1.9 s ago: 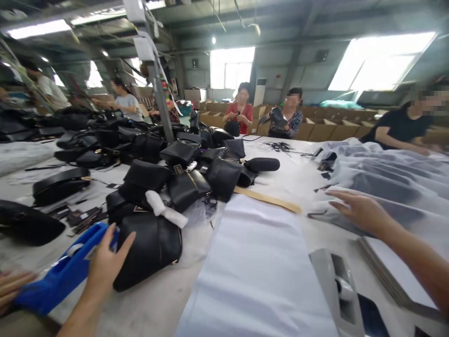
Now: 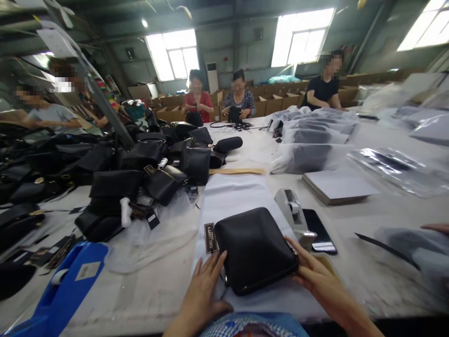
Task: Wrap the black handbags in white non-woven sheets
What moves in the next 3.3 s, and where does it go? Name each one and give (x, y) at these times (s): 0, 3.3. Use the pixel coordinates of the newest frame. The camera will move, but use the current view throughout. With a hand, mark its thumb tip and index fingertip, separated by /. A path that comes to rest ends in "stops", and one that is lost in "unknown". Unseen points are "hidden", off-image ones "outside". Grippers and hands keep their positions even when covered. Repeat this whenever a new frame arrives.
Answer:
black handbag with tag: (254, 249) (239, 219)
left hand: (228, 301)/(224, 251) (207, 248)/(208, 232)
right hand: (291, 259)/(286, 237) (258, 230)/(263, 211)

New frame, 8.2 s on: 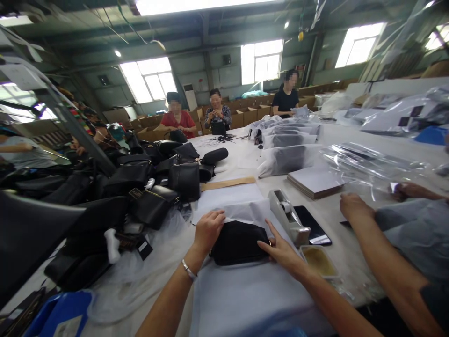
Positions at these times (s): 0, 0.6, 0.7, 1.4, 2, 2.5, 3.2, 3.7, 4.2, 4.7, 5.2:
white non-woven sheet: (240, 215) (242, 235) (241, 237) (246, 287) (259, 319) (266, 336) (247, 257) (243, 254) (245, 251) (246, 246) (245, 249)
left hand: (221, 221)/(226, 220) (232, 247)/(236, 242) (234, 249)/(237, 245) (243, 273)/(248, 246) (246, 270)/(248, 245) (249, 261)/(244, 235) (234, 240)/(237, 236) (229, 243)/(235, 223) (237, 240)/(244, 229) (244, 245)/(247, 230) (242, 245)/(247, 230)
right hand: (261, 240)/(267, 219) (271, 243)/(264, 229) (255, 247)/(248, 229) (278, 290)/(267, 267) (286, 334)/(277, 322) (276, 294)/(272, 294) (249, 239)/(248, 228) (251, 232)/(249, 230) (248, 228)/(249, 226) (291, 210)/(291, 202) (295, 218)/(293, 218)

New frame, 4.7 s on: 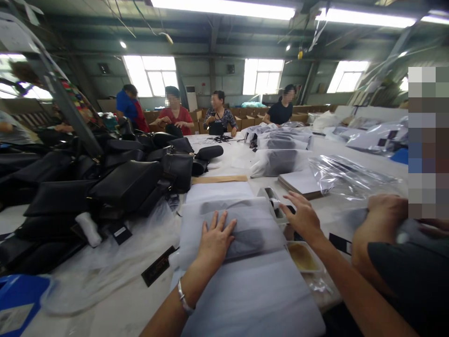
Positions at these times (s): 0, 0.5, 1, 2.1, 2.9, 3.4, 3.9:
right hand: (279, 204)/(280, 197) (282, 212)/(281, 213) (300, 232)/(295, 232) (270, 228)/(262, 227) (243, 214)/(249, 206) (283, 204)/(285, 205) (289, 214)/(285, 214)

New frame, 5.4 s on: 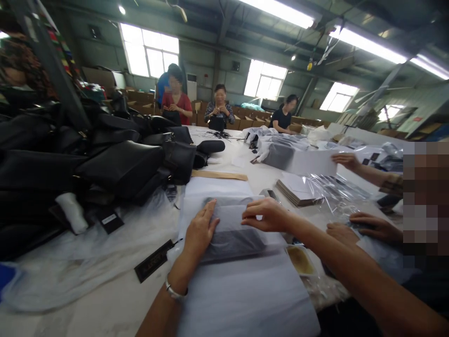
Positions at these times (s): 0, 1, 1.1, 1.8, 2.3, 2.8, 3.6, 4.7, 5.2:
black handbag with tag: (233, 229) (231, 227) (232, 227) (234, 219) (230, 185) (251, 160) (268, 164) stops
white non-woven sheet: (232, 229) (231, 227) (232, 228) (233, 219) (229, 186) (251, 161) (268, 164) stops
black handbag with tag: (121, 170) (121, 170) (121, 170) (121, 170) (121, 170) (121, 170) (121, 170) (179, 172) (237, 232)
left hand: (216, 217)/(215, 199) (213, 217)/(213, 200) (214, 211)/(217, 198) (227, 196)/(226, 184) (214, 191)/(202, 172) (239, 160)/(234, 151) (193, 161)/(193, 147) (100, 196)/(104, 191) (157, 205)/(179, 197)
right hand: (244, 223)/(244, 222) (237, 192)/(239, 192) (244, 203)/(243, 201) (252, 234)/(238, 220) (248, 181)/(244, 167) (267, 157)/(265, 150) (262, 156)/(261, 151) (190, 162)/(187, 167) (246, 202)/(233, 201)

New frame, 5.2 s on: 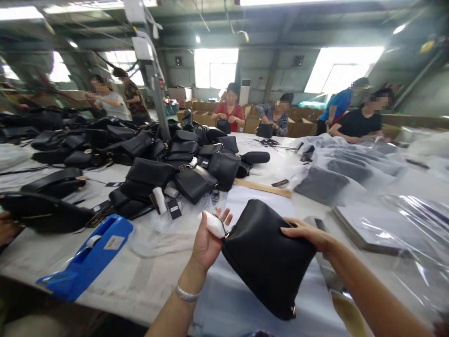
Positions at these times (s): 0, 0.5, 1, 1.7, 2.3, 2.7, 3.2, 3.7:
black handbag with tag: (269, 256) (274, 252) (272, 246) (264, 242) stops
left hand: (207, 212)/(222, 208) (219, 240)/(213, 231) (247, 248)/(241, 230) (250, 247)/(240, 225) (253, 243)/(250, 223) (250, 244)/(248, 224) (244, 244)/(245, 226) (242, 244)/(244, 226)
right hand: (282, 230)/(269, 224) (273, 227)/(264, 217) (290, 253)/(298, 238) (313, 275)/(311, 257) (339, 302)/(338, 293) (281, 207)/(282, 209) (264, 197)/(264, 193) (265, 194)/(266, 190)

